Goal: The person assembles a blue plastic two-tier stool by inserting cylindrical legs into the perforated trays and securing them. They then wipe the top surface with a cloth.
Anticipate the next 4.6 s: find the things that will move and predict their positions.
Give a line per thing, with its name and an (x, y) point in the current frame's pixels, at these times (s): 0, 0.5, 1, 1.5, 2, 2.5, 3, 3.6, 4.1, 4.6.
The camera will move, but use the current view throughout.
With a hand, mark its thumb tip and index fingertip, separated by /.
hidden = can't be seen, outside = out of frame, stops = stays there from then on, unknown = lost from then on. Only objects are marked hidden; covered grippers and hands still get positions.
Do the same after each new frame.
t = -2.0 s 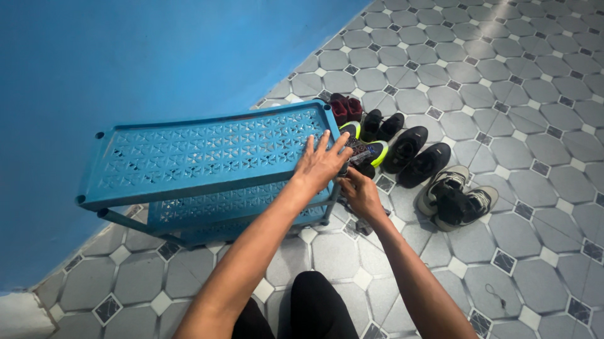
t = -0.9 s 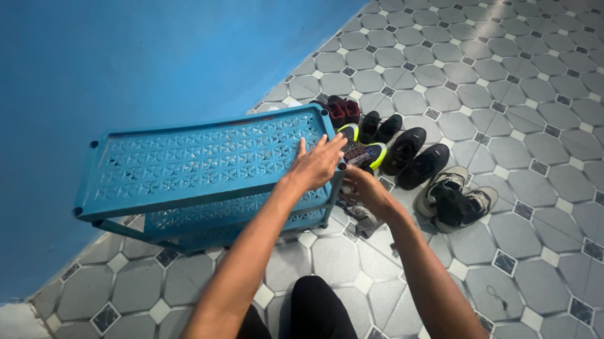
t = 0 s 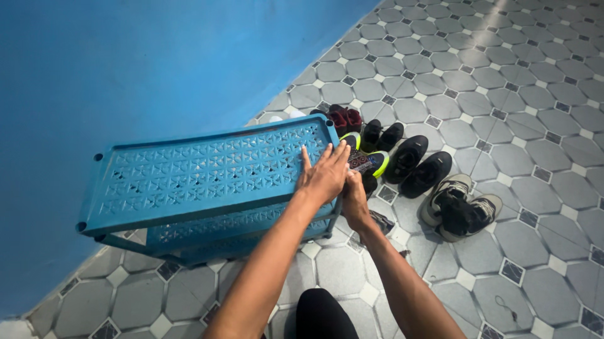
blue plastic tiered rack: (217, 185) (215, 190) (221, 185) (225, 183) (220, 183) (226, 186) (233, 194) (233, 210) (234, 206) (237, 204)
left hand: (346, 167)/(346, 147) (345, 167)/(341, 143) (347, 151)/(325, 117) (349, 153)/(325, 116) (346, 150)/(322, 115) (352, 156)/(327, 118) (305, 156)/(302, 140) (184, 208)/(159, 188) (177, 227)/(197, 190) (192, 235)/(209, 197)
right hand: (352, 174)/(340, 175) (351, 173)/(338, 170) (347, 131)/(335, 131) (333, 131)/(326, 123) (327, 141)/(323, 119) (335, 125)/(325, 130) (323, 132)/(336, 122) (230, 231)/(222, 183) (332, 199)/(333, 157) (351, 193)/(338, 155)

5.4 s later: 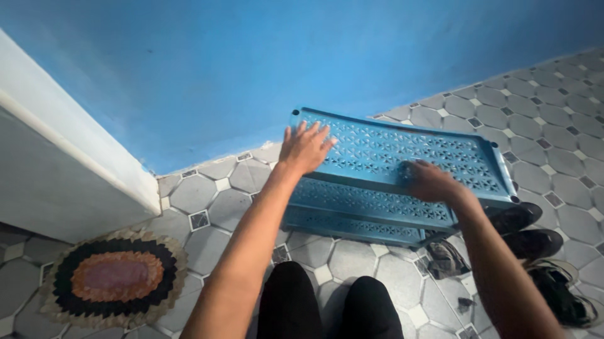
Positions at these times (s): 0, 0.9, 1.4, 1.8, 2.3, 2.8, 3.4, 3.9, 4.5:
blue plastic tiered rack: (389, 173) (382, 163) (380, 163) (378, 160) (378, 160) (382, 163) (383, 164) (391, 169) (390, 170)
left hand: (334, 141)/(327, 125) (287, 129)/(288, 116) (288, 128)/(291, 115) (288, 134)/(291, 121) (290, 131)/(293, 120) (288, 131)/(292, 119) (283, 106)/(291, 111) (298, 114)/(292, 125) (293, 115)/(293, 128)
right hand: (400, 185)/(402, 165) (295, 117)/(294, 106) (284, 106)/(291, 111) (284, 109)/(290, 110) (288, 108)/(293, 104) (289, 112)/(295, 106) (292, 107)/(297, 106) (301, 116)/(305, 116) (299, 122)/(306, 119)

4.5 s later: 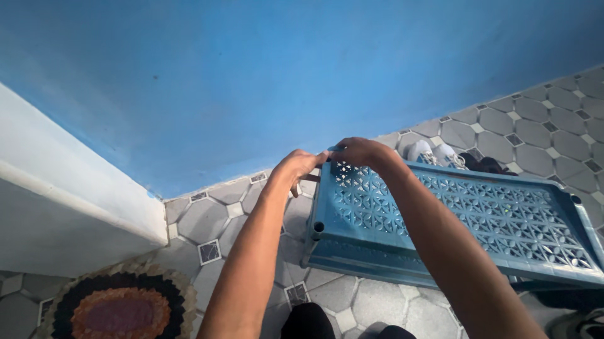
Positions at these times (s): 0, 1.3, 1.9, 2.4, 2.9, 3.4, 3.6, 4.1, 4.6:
blue plastic tiered rack: (444, 226) (445, 227) (451, 251) (447, 243) (444, 245) (446, 243) (447, 245) (447, 240) (444, 232)
left hand: (327, 153)/(324, 164) (317, 154)/(313, 161) (299, 209)/(298, 195) (316, 239)/(299, 216) (316, 238)/(303, 227) (314, 236)/(304, 230) (314, 237)/(294, 212) (296, 181)/(306, 193) (308, 172)/(305, 194)
right hand: (332, 156)/(337, 150) (333, 152)/(347, 143) (316, 232)/(311, 194) (331, 216)/(301, 196) (327, 219)/(300, 199) (328, 220)/(304, 205) (330, 224)/(302, 207) (332, 207)/(333, 186) (327, 203)/(334, 182)

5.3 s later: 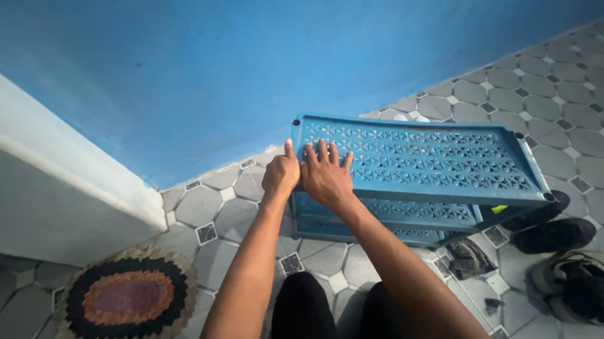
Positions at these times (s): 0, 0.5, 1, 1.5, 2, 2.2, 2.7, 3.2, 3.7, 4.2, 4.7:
blue plastic tiered rack: (411, 173) (404, 173) (411, 174) (408, 169) (414, 164) (405, 160) (406, 158) (405, 151) (391, 159) (406, 173) (404, 182)
checkered cloth: (469, 259) (469, 259) (469, 259) (469, 259) (469, 259) (469, 259) (469, 252) (472, 252) (508, 237) outside (386, 159)
left hand: (288, 140)/(288, 164) (289, 138)/(287, 163) (305, 137)/(283, 143) (443, 154)/(430, 139) (559, 189)/(548, 163) (581, 187)/(569, 157) (584, 185)/(557, 163) (585, 182)/(552, 166) (570, 182)/(558, 169) (507, 170)/(505, 147) (348, 150)/(340, 133)
right hand: (304, 165)/(309, 145) (303, 165)/(308, 145) (317, 179)/(313, 165) (470, 172)/(471, 163) (562, 201)/(571, 197) (538, 218)/(547, 212) (476, 254)/(472, 248) (457, 259)/(467, 260) (527, 240)/(522, 238) outside (408, 149)/(411, 145)

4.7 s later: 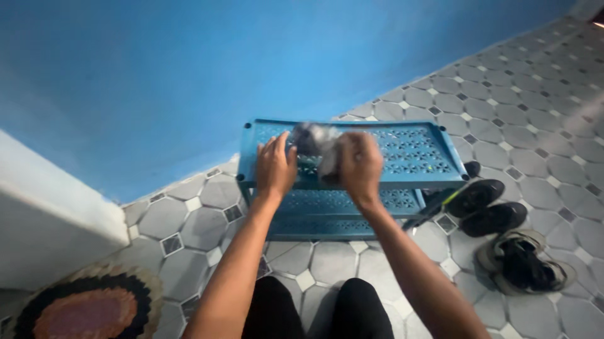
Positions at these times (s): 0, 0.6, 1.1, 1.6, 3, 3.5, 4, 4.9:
checkered cloth: (321, 148) (299, 164) (292, 167) (332, 162) (362, 163) (339, 170) (443, 175) (443, 177)
left hand: (294, 146)/(287, 131) (264, 165)/(257, 151) (276, 193)/(253, 142) (273, 192)/(249, 143) (273, 165)/(267, 151) (306, 167)/(290, 148) stops
right hand: (342, 139)/(345, 135) (274, 171)/(274, 154) (264, 167)/(261, 160) (311, 158)/(309, 153) (340, 166)/(342, 164) (314, 178)/(315, 166) (420, 166)/(423, 159) (420, 170)/(421, 163)

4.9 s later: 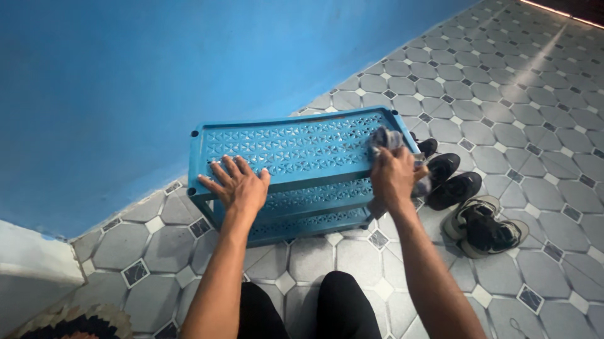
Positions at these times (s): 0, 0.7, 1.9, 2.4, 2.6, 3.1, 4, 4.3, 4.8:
blue plastic tiered rack: (298, 166) (294, 166) (296, 144) (297, 144) (302, 139) (300, 139) (303, 144) stops
checkered cloth: (396, 162) (401, 154) (400, 138) (413, 139) (414, 130) (400, 129) (380, 133) (386, 137) (292, 150)
left hand: (262, 170)/(234, 155) (278, 176)/(261, 159) (284, 170)/(258, 149) (288, 173)/(261, 152) (291, 173)/(263, 152) (293, 175)/(265, 154) (290, 178)/(262, 156) (292, 177)/(265, 161) (290, 186)/(258, 165)
right hand: (375, 157)/(375, 150) (384, 154)/(386, 146) (387, 147)/(379, 132) (392, 135)/(391, 124) (393, 134)/(393, 123) (375, 120)/(379, 120) (363, 138)/(358, 125) (363, 131)/(370, 123) (270, 157)/(267, 138)

